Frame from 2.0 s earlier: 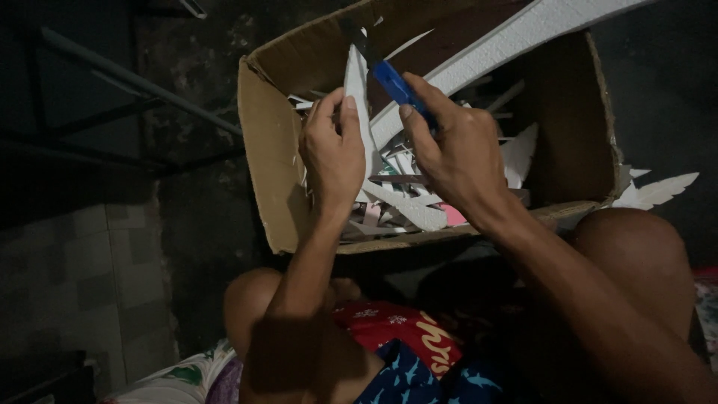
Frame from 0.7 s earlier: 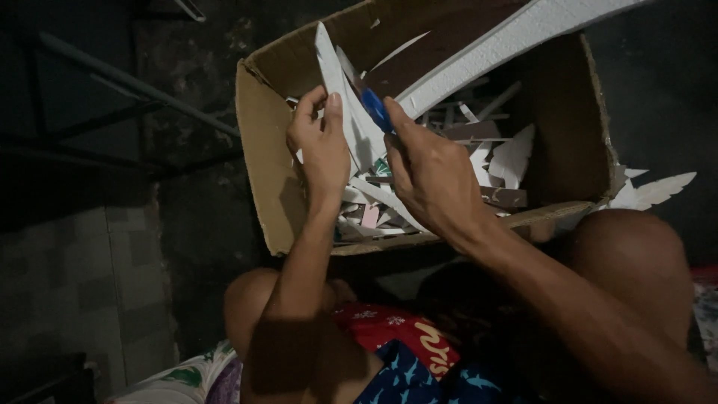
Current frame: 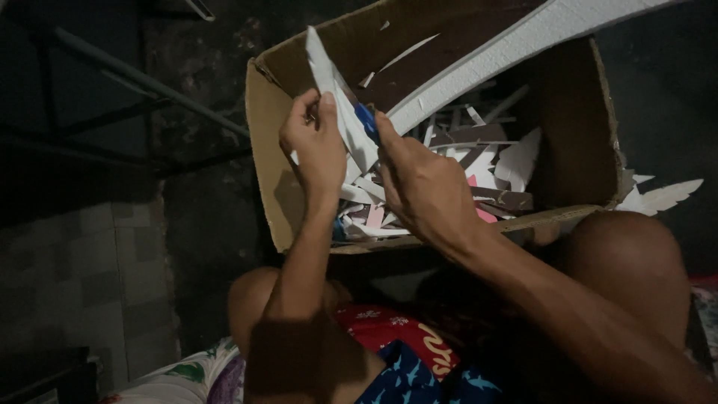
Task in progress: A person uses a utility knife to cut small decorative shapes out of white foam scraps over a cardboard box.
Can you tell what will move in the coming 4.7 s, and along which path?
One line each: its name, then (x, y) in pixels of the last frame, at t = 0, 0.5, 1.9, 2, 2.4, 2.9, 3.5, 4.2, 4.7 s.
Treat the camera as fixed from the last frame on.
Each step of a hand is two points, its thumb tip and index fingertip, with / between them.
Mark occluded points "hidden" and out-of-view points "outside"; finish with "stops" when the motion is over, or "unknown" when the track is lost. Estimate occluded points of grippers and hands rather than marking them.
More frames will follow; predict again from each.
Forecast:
white foam feather-shaped piece: (343, 107) (350, 99) (353, 105) (353, 107) (344, 92) (348, 93) (346, 86) (330, 68) (333, 70)
blue utility knife: (366, 118) (383, 112) (418, 77) (428, 72) (372, 107) (374, 108) (373, 109) (379, 98) (361, 106)
left hand: (325, 96)/(326, 94) (334, 91)/(334, 91) (334, 93)/(332, 89) (333, 93)/(333, 90) (331, 93)/(328, 81) (339, 105)/(329, 87) (336, 103)/(336, 83) (327, 92)/(319, 67) (327, 96)/(320, 66)
right hand: (385, 166)/(378, 113) (400, 139)/(390, 111) (430, 106)/(430, 73) (437, 101)/(445, 64) (403, 155)/(387, 97) (398, 144)/(387, 96) (398, 149)/(384, 111) (407, 152)/(397, 96) (397, 159)/(376, 109)

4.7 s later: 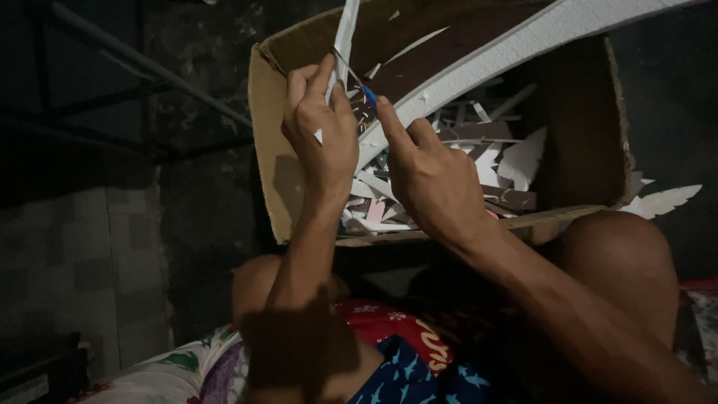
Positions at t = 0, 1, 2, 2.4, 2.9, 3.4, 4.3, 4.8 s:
white foam feather-shaped piece: (341, 58) (376, 84) (350, 63) (316, 65) (334, 62) (345, 67) (342, 61) (363, 60)
blue utility knife: (369, 97) (412, 91) (382, 89) (382, 102) (390, 99) (393, 92) (370, 101) (374, 95)
left hand: (333, 86)/(328, 54) (371, 90)/(358, 76) (354, 91)/(341, 73) (319, 82)/(297, 70) (338, 84)/(320, 68) (355, 86)/(337, 71) (338, 100)/(332, 77) (351, 102)/(344, 82)
right hand: (403, 153)/(385, 100) (399, 116)/(426, 88) (396, 135)/(395, 85) (402, 145)/(397, 95) (407, 124)/(401, 93) (417, 113)/(407, 92) (397, 147)/(386, 94) (393, 133)/(382, 94)

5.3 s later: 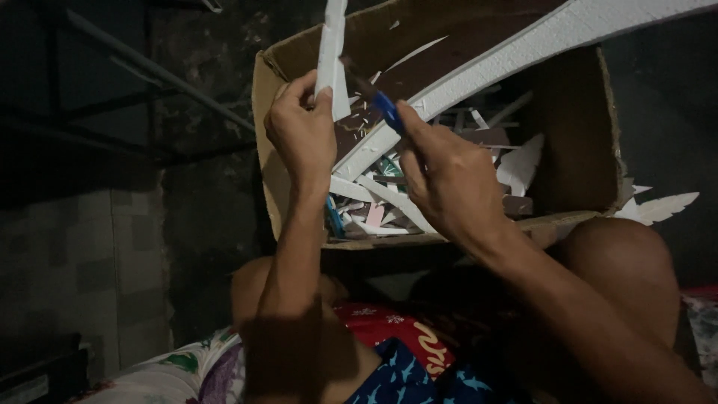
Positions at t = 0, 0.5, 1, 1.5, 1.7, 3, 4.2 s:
white foam feather-shaped piece: (331, 58) (344, 56) (360, 59) (337, 64) (330, 63) (311, 62) (334, 70)
blue utility knife: (385, 108) (366, 101) (372, 98) (403, 87) (391, 99) (394, 102) (391, 110)
left hand: (326, 92)/(320, 73) (332, 93)/(329, 73) (345, 97)/(341, 79) (338, 92)/(325, 83) (333, 90)/(317, 79) (317, 86)/(300, 73) (343, 97)/(331, 75)
right hand: (412, 149)/(401, 99) (396, 159)/(381, 102) (401, 152)/(387, 100) (417, 125)/(418, 82) (408, 136)/(400, 89) (412, 133)/(407, 94) (411, 128)/(399, 102)

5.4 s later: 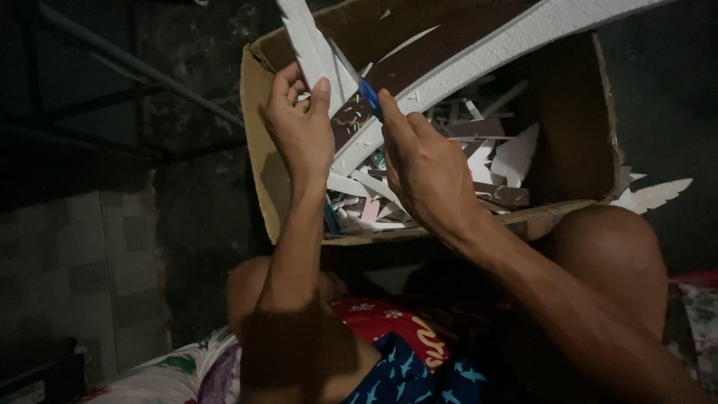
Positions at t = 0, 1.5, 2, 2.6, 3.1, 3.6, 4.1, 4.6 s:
white foam feather-shaped piece: (317, 58) (352, 64) (340, 48) (371, 53) (324, 42) (341, 44) (351, 48) (382, 66)
blue utility knife: (369, 95) (427, 51) (366, 105) (377, 95) (380, 103) (364, 96) (370, 77) (444, 55)
left hand: (323, 82)/(309, 65) (360, 114)/(335, 73) (332, 93)/(317, 74) (347, 93)/(340, 84) (308, 80)/(301, 70) (322, 80)/(323, 60) (331, 91)/(330, 73) (376, 113)/(364, 94)
right hand: (385, 141)/(384, 90) (426, 83)/(431, 47) (392, 144)/(382, 95) (393, 127)/(389, 84) (409, 128)/(397, 94) (386, 142)/(380, 90) (391, 125)/(386, 76) (427, 85)/(432, 83)

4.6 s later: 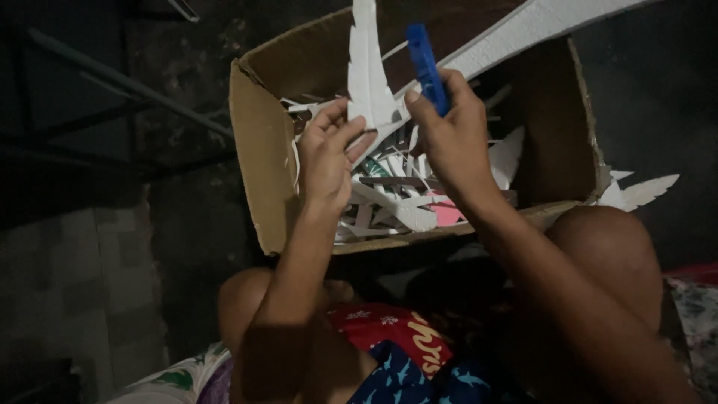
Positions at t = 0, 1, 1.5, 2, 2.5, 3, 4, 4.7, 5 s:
white foam feather-shaped piece: (367, 74) (337, 111) (324, 110) (320, 116) (326, 112) (322, 114) (332, 109) stops
blue utility knife: (424, 62) (359, 91) (348, 106) (356, 125) (347, 110) (332, 105) (370, 111) (356, 115) (355, 116)
left hand: (362, 120)/(350, 102) (332, 100)/(325, 85) (312, 94)/(307, 82) (302, 91)/(306, 89) (308, 93)/(317, 93) (303, 93)/(313, 93) (309, 89)/(312, 91) (316, 89)/(321, 93) (317, 90)/(318, 93)
right hand: (409, 92)/(414, 90) (376, 131)/(376, 81) (372, 151)/(364, 99) (379, 162)/(369, 115) (389, 174)/(362, 105) (374, 167)/(344, 110) (383, 139)/(383, 102) (371, 148)/(367, 106) (370, 149)/(368, 107)

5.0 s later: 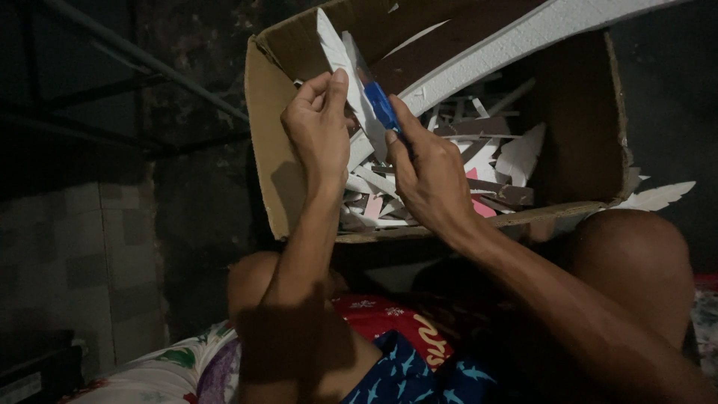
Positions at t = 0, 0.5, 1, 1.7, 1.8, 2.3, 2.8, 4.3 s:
white foam feather-shaped piece: (353, 90) (344, 91) (346, 82) (344, 87) (345, 89) (370, 94) (381, 85) (324, 77)
blue utility knife: (378, 103) (369, 121) (380, 105) (358, 116) (360, 115) (441, 85) (436, 85) (368, 119)
left hand: (340, 73)/(340, 77) (323, 71)/(322, 70) (328, 66)/(330, 67) (326, 73)/(326, 73) (324, 75)/(324, 72) (344, 72)/(344, 76) (372, 87)/(380, 91) (313, 71)/(320, 72)
right hand: (392, 139)/(392, 94) (390, 162)/(382, 112) (399, 152)/(397, 95) (377, 163)/(371, 111) (379, 163)/(374, 111) (422, 118)/(439, 82) (422, 110)/(437, 79) (387, 160)/(382, 110)

